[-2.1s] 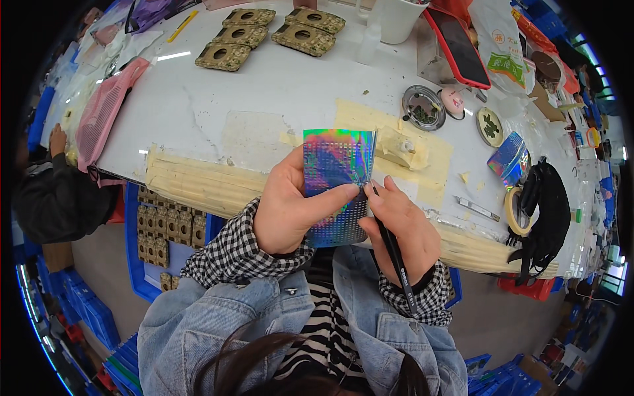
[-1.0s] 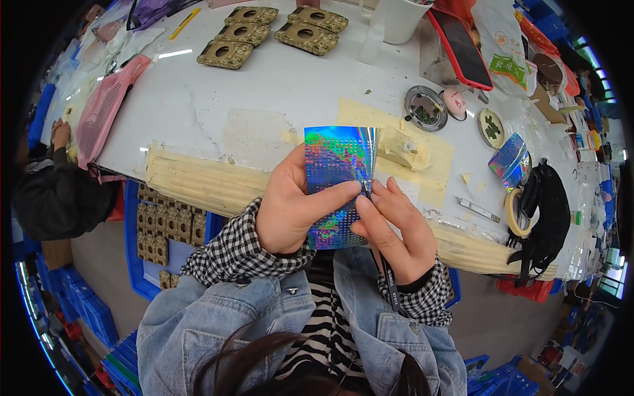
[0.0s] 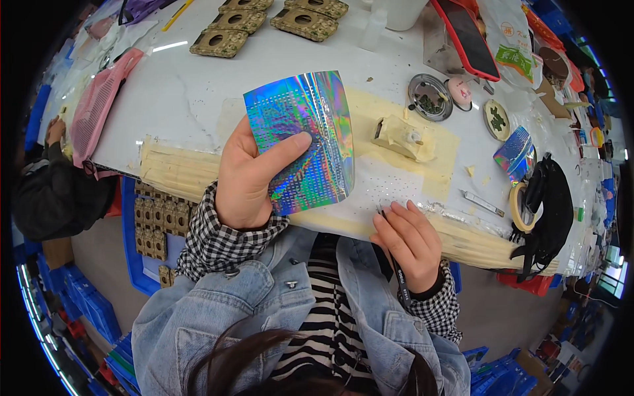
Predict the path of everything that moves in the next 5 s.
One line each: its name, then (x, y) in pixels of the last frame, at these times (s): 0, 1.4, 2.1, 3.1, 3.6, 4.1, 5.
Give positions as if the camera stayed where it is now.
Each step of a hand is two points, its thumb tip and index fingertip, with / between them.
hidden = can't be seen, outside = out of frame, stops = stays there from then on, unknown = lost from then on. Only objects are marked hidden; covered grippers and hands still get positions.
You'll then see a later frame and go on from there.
blue holographic sticker sheet: (308, 150) (338, 173) (337, 173) (338, 170) (339, 173) stops
black tweezers: (397, 267) (411, 243) (407, 240) (392, 261) (394, 260) (389, 263) (397, 258)
left hand: (305, 139)/(301, 107) (355, 183)/(351, 138) (353, 183)/(348, 137) (353, 178)/(352, 143) (354, 182)/(351, 138) (354, 184)/(348, 139) (355, 186)/(351, 143)
right hand: (376, 234)/(380, 215) (366, 221)/(386, 185) (367, 214)/(385, 184) (356, 222)/(364, 193) (357, 225)/(365, 196) (354, 225)/(363, 197) (358, 229)/(367, 200)

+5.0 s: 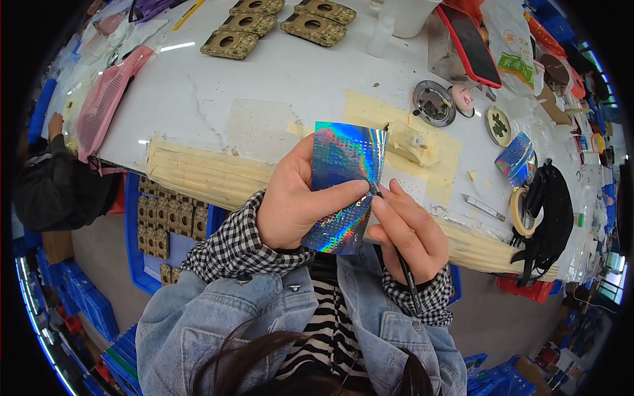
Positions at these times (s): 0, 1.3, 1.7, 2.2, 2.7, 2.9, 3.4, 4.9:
blue holographic sticker sheet: (346, 177) (347, 176) (317, 169) (309, 165) (308, 164) (310, 165) (316, 168) (342, 182)
black tweezers: (401, 257) (406, 263) (407, 266) (389, 266) (385, 254) (387, 252) (428, 239) (411, 244)
left hand: (362, 187)/(358, 146) (361, 185)/(357, 145) (325, 155)/(321, 121) (313, 148)/(309, 115) (305, 146)/(306, 115) (308, 148)/(311, 118) (313, 151)/(316, 118) (359, 192)/(355, 146)
right hand: (364, 229)/(373, 201) (367, 232)/(380, 204) (375, 241)/(385, 217) (372, 233)/(373, 217) (373, 232)/(373, 215) (373, 228)/(375, 217) (401, 222)/(399, 212) (378, 217)/(384, 190)

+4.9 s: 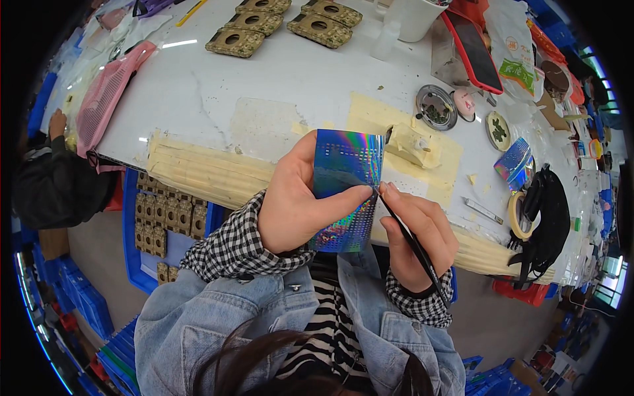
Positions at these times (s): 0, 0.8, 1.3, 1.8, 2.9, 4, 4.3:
black tweezers: (414, 245) (398, 260) (399, 262) (408, 260) (409, 260) (407, 262) (402, 259)
right hand: (381, 218)/(389, 191) (368, 224)/(371, 199) (367, 224)/(370, 201) stops

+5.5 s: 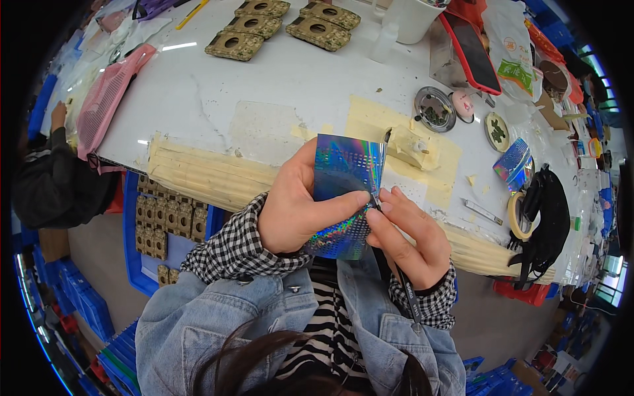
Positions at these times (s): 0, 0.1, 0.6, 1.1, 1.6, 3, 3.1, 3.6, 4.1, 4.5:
blue holographic sticker sheet: (347, 187) (347, 187) (348, 186) (349, 185) (322, 177) (388, 204) (383, 203) (376, 200) stops
black tweezers: (398, 267) (398, 267) (402, 269) (416, 255) (476, 260) (420, 268) (424, 270) (425, 265) (424, 266) (418, 266)
right hand: (368, 233)/(371, 212) (367, 234)/(371, 213) (367, 234)/(371, 212) (381, 236)/(392, 208) (481, 251)/(465, 227) (385, 263)/(414, 228) (389, 253)/(409, 229) (395, 240)/(409, 221) (396, 238)/(410, 221) (390, 240)/(405, 221)

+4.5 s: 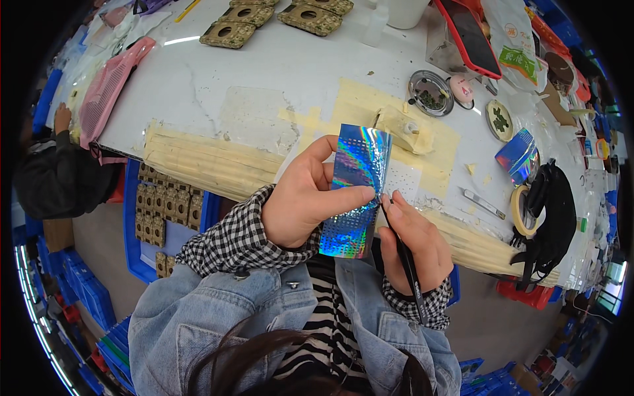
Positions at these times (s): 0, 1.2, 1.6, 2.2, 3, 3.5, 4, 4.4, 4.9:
blue holographic sticker sheet: (358, 181) (355, 176) (356, 178) (318, 148) (314, 148) (333, 157) (354, 172) stops
black tweezers: (405, 255) hidden (396, 267) (398, 265) (384, 256) (410, 262) (398, 251) stops
left hand: (368, 190)/(363, 150) (362, 187)/(367, 146) (365, 187)/(364, 146) (306, 141)/(306, 108) (300, 142)/(303, 109) (320, 154)/(318, 121) (346, 181)/(342, 141) stops

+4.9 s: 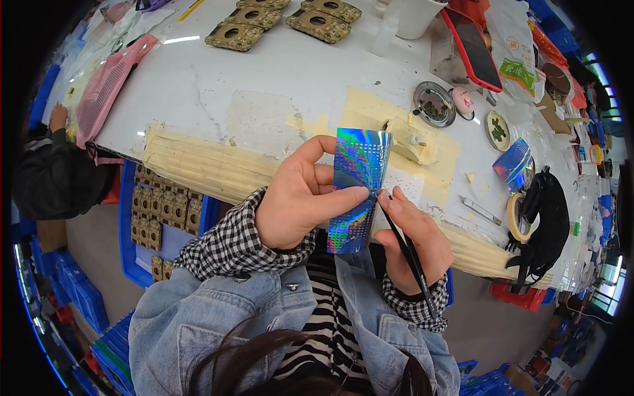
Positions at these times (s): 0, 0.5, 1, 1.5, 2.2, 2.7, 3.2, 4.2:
black tweezers: (410, 255) (410, 254) (405, 261) (400, 268) (413, 256) (411, 254) (393, 269) (396, 268)

